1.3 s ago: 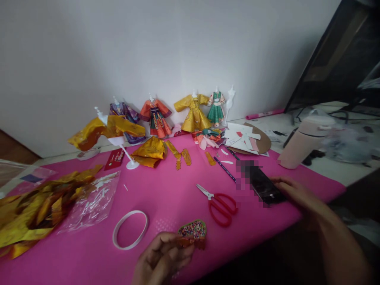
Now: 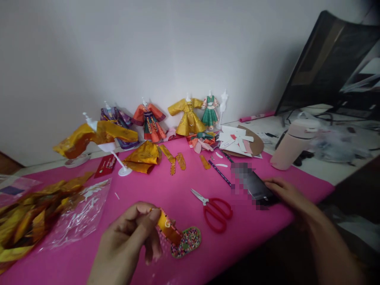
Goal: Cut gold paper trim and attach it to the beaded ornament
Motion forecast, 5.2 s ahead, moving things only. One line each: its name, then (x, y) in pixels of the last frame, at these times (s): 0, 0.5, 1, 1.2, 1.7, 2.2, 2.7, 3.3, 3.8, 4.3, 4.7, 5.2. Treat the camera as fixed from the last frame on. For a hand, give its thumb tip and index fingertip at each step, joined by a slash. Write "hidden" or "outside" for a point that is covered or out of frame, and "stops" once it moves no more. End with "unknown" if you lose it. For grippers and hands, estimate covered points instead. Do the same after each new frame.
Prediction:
gold paper trim strip: (168, 228) (167, 210) (164, 211) stops
left hand: (162, 205)/(162, 218) (163, 197)/(160, 203) (159, 198)/(158, 205) (160, 197)/(158, 205) (161, 198)/(159, 205) (161, 197)/(159, 207) (160, 197)/(157, 204) (159, 198)/(157, 204) (161, 198)/(158, 202) stops

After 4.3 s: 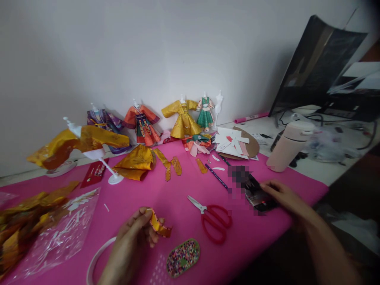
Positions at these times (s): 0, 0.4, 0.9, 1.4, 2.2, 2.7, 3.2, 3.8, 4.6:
right hand: (259, 186)/(258, 189) (262, 185)/(259, 190) (259, 188)/(257, 179) (250, 205)/(254, 177) (250, 172)/(241, 168) (252, 171)/(242, 169) (255, 171)/(246, 171) (248, 177)/(236, 171) (262, 178)/(253, 178)

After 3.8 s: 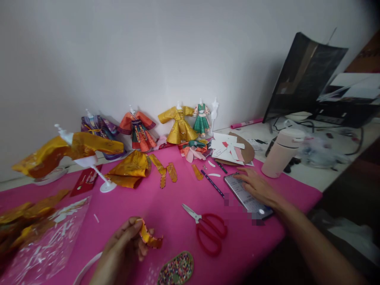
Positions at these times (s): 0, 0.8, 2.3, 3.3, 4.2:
right hand: (243, 184)/(232, 178) (258, 185)/(248, 185) (266, 211)/(255, 205) (265, 212)/(254, 208) (259, 205)/(246, 201)

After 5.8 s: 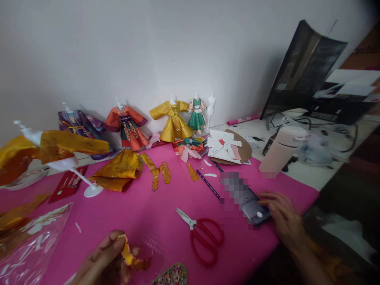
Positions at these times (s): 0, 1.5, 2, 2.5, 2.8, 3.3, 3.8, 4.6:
gold paper trim strip: hidden hidden hidden (132, 255) (134, 257) (150, 263) (159, 268) (160, 264)
right hand: (269, 205)/(260, 205) (242, 188)/(229, 180) (242, 187)/(230, 180) (241, 186)/(229, 179) (235, 189)/(224, 186) (161, 231)/(166, 247) (161, 244)/(167, 256) (154, 262)/(163, 250)

